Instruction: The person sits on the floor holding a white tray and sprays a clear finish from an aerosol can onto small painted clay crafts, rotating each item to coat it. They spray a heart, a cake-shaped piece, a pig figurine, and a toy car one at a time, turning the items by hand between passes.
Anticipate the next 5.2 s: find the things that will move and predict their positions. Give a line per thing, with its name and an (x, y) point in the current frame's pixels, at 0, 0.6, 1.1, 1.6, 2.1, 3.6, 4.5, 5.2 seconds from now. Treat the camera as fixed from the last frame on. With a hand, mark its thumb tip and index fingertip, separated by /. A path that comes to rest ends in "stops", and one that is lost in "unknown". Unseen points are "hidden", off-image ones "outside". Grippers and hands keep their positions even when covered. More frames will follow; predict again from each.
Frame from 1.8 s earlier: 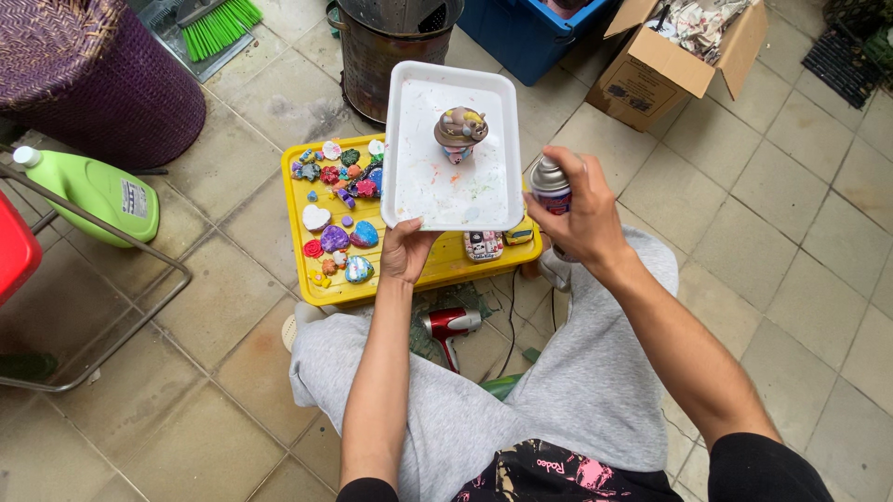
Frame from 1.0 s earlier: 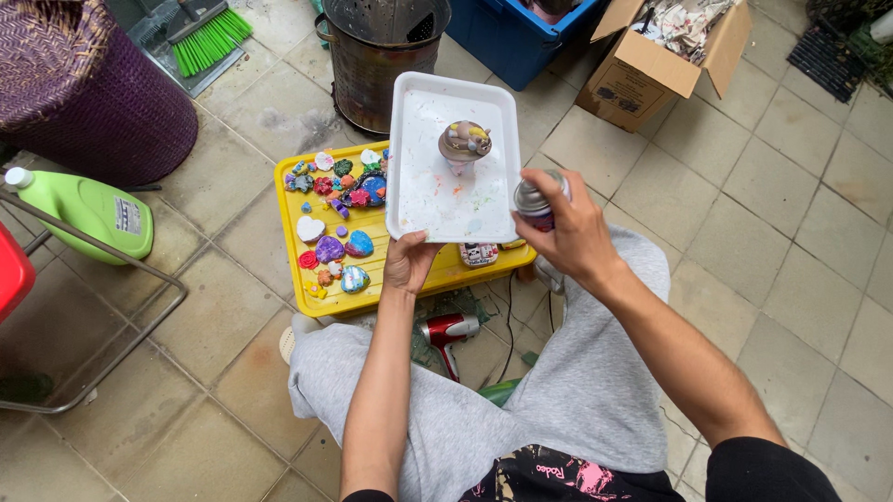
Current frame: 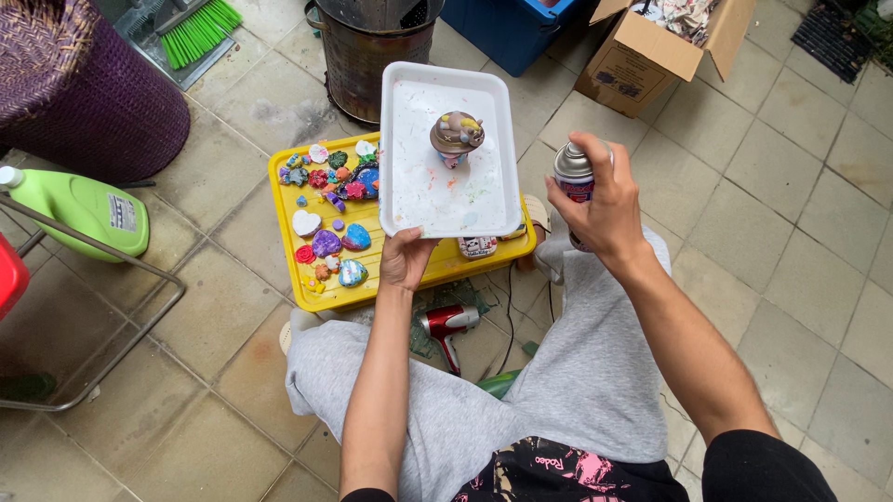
white plastic tray: (449, 149) (449, 151) (448, 162) (450, 168) (456, 157) (801, 243) (636, 170) (537, 188)
aerosol spray can: (576, 181) (554, 204) (533, 204) (547, 204) (583, 196) outside (812, 227) (711, 215)
pink and brown clay figurine: (456, 137) (454, 138) (457, 147) (457, 153) (462, 140) (842, 218) (670, 145) (559, 177)
left hand: (417, 231)/(416, 194) (414, 232)/(413, 196) (399, 229)/(407, 194) (382, 227)/(391, 190) (398, 220)/(407, 186) (719, 315)/(723, 266) (607, 272)/(597, 226) (461, 243)/(473, 208)
right hand: (546, 185)/(572, 139) (524, 220)/(541, 175) (516, 220)/(519, 175) (531, 217)/(537, 170) (557, 202)/(583, 153) outside (768, 236)/(835, 181) (673, 226)/(708, 169)

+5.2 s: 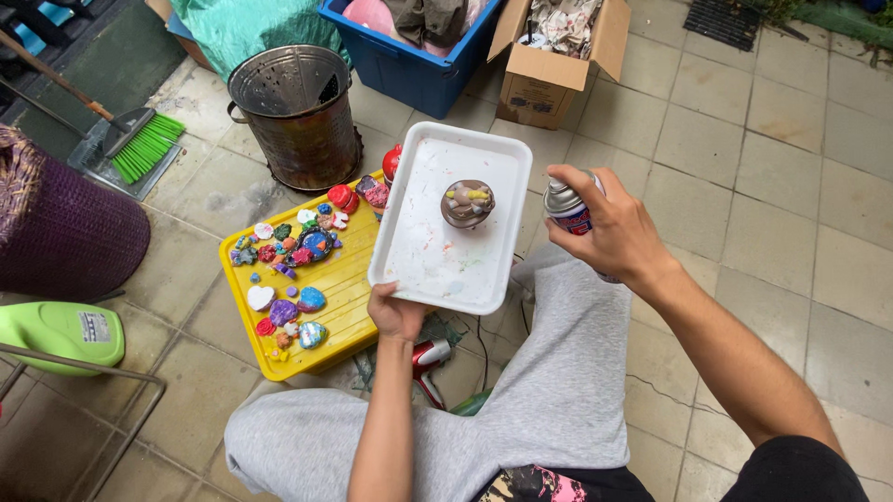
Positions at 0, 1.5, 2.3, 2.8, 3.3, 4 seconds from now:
white plastic tray: (451, 218) (441, 200) (576, 164) (604, 183) (538, 219) (523, 229)
aerosol spray can: (572, 212) (551, 224) (665, 198) (702, 200) (692, 250) (642, 282)
pink and brown clay figurine: (467, 204) (459, 184) (612, 132) (641, 151) (584, 220) (555, 240)
left hand: (390, 284)/(400, 249) (375, 255)/(391, 227) (558, 235)/(553, 201) (572, 262)/(572, 227) (459, 236)/(478, 223) (421, 199)/(458, 200)
right hand: (549, 228)/(552, 174) (531, 234)/(540, 188) (641, 219)/(650, 164) (673, 224)/(688, 169) (661, 230)/(703, 175) (639, 250)/(634, 223)

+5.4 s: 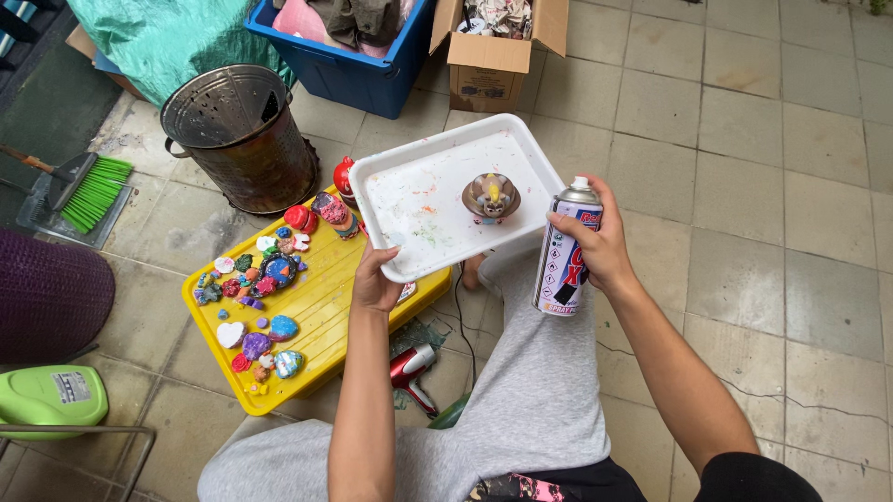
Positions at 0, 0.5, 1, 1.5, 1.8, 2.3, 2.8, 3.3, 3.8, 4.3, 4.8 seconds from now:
white plastic tray: (458, 197) (447, 159) (452, 140) (460, 136) (466, 131) (463, 122) (486, 119) (515, 137) (493, 144) (488, 153) (486, 153)
aerosol spray can: (567, 251) (577, 231) (580, 206) (608, 189) (583, 195) (602, 178) (607, 178) (646, 203) (661, 203) (625, 204) (630, 200)
pink and brown clay figurine: (490, 197) (477, 153) (483, 123) (491, 115) (498, 108) (501, 97) (527, 97) (550, 120) (522, 135) (517, 137) (514, 140)
left hand: (392, 251)/(393, 214) (380, 221)/(388, 188) (380, 191)/(389, 168) (385, 187)/(401, 163) (392, 186)/(407, 161) (406, 184)/(397, 152) (434, 180)/(420, 146) (444, 196)/(443, 167) (410, 190)/(426, 170) (410, 196)/(426, 175) (408, 198)/(424, 178)
right hand: (557, 216)/(578, 178) (540, 214)/(569, 163) (546, 204)/(570, 155) (573, 185)/(607, 138) (555, 193)/(586, 148) (562, 181)/(598, 137) (573, 187)/(604, 142) (608, 199)/(651, 159) (620, 186)/(665, 144) (587, 201)/(620, 157) (594, 198)/(638, 150)

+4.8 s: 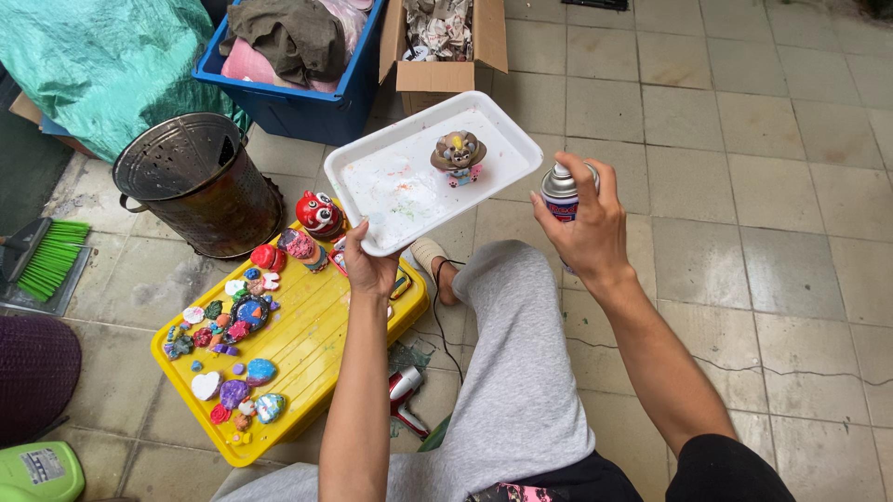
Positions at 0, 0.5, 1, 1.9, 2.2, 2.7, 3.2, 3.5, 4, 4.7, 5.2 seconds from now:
white plastic tray: (433, 172) (427, 198) (425, 208) (437, 229) (428, 233) (397, 232) (393, 223) (403, 225) (400, 224) (392, 246) (398, 246)
aerosol spray can: (564, 199) (559, 259) (543, 281) (545, 323) (539, 322) (500, 315) (494, 305) (509, 302) (517, 292) (505, 324) (507, 326)
pink and brown clay figurine: (458, 156) (445, 199) (439, 213) (439, 242) (437, 249) (396, 248) (387, 230) (400, 229) (398, 234) (387, 256) (395, 256)
left hand: (362, 223)/(378, 202) (334, 229)/(356, 209) (332, 229)/(356, 215) (343, 235)/(369, 226) (330, 250)/(358, 236) (304, 264)/(332, 240) (296, 253)/(329, 234) (325, 252)/(339, 248) (325, 273)/(341, 276) (292, 278)/(329, 275) (305, 285)/(324, 272)
right hand: (532, 201)/(561, 153) (538, 231)/(530, 190) (520, 247)/(504, 217) (523, 293)/(510, 256) (515, 296)/(501, 255) (476, 283)/(467, 262) (467, 279)/(465, 239) (480, 272)/(472, 245) (489, 267)/(479, 231) (475, 300)/(466, 262) (480, 301)/(474, 263)

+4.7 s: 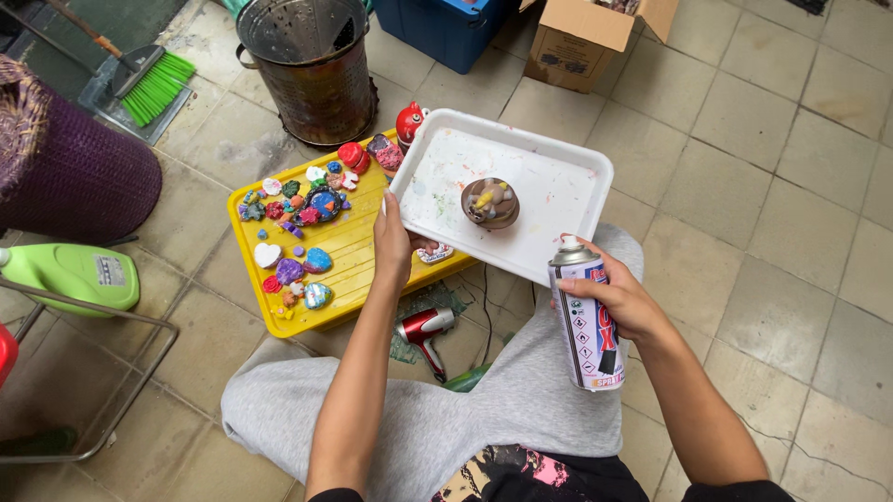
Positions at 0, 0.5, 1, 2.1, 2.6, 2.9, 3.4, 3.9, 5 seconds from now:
white plastic tray: (500, 195) (504, 198) (492, 210) (477, 181) (500, 191) (501, 195) (514, 200) (563, 175) (574, 156)
aerosol spray can: (587, 317) (588, 319) (624, 281) (575, 193) (596, 183) (595, 161) (574, 169) (581, 178) (590, 177)
pink and brown clay figurine: (490, 204) (497, 207) (489, 200) (446, 131) (470, 142) (470, 142) (480, 147) (511, 151) (521, 146)
left hand: (389, 192)/(421, 202) (398, 203)/(416, 197) (386, 208)/(407, 205) (373, 192)/(396, 183) (395, 204)/(418, 195) (394, 208)/(418, 198) (418, 225)/(429, 205) (515, 240)/(484, 216) (577, 229)/(517, 211)
right hand: (569, 282)/(566, 238) (573, 285)/(573, 242) (590, 263)/(635, 212) (533, 213)/(551, 157) (565, 195)/(582, 142) (557, 187)/(576, 128) (549, 179)/(564, 123) (558, 185)/(570, 131) (560, 196)/(565, 140)

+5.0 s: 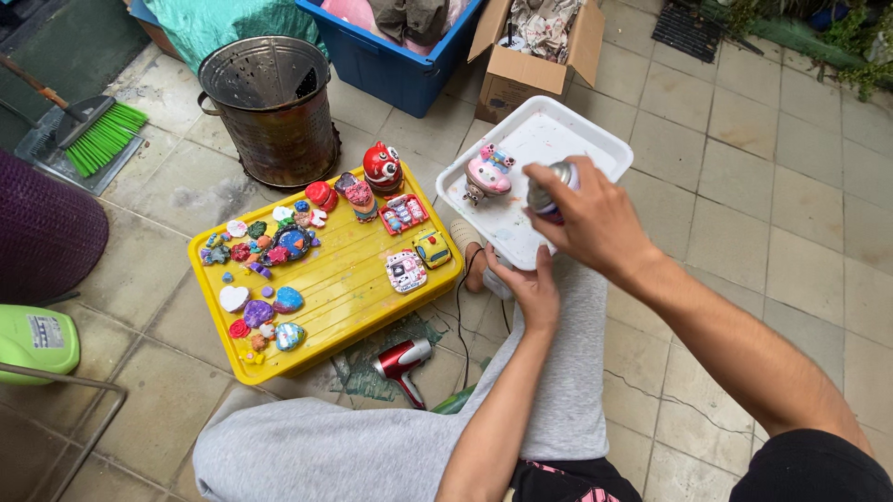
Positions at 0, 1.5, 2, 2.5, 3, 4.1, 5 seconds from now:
white plastic tray: (534, 181) (418, 250) (391, 254) (408, 267) (397, 254) (364, 253) (360, 252)
aerosol spray can: (553, 194) (518, 256) (510, 269) (533, 239) (484, 224) (432, 193) (425, 202)
pink and brown clay figurine: (487, 174) (390, 231) (414, 246) (448, 278) (441, 251) (409, 237) (407, 234)
left hand: (543, 244)/(488, 233) (374, 307)/(346, 286) (344, 320)/(317, 300) (351, 327)/(330, 305) (361, 315)/(338, 298) (342, 320)/(317, 306) (342, 317)/(315, 304)
right hand: (528, 213)/(529, 164) (485, 250)/(500, 196) (480, 259)/(495, 208) (481, 231)/(475, 204) (421, 234)/(418, 199) (373, 204)/(365, 165) (370, 211)/(364, 176)

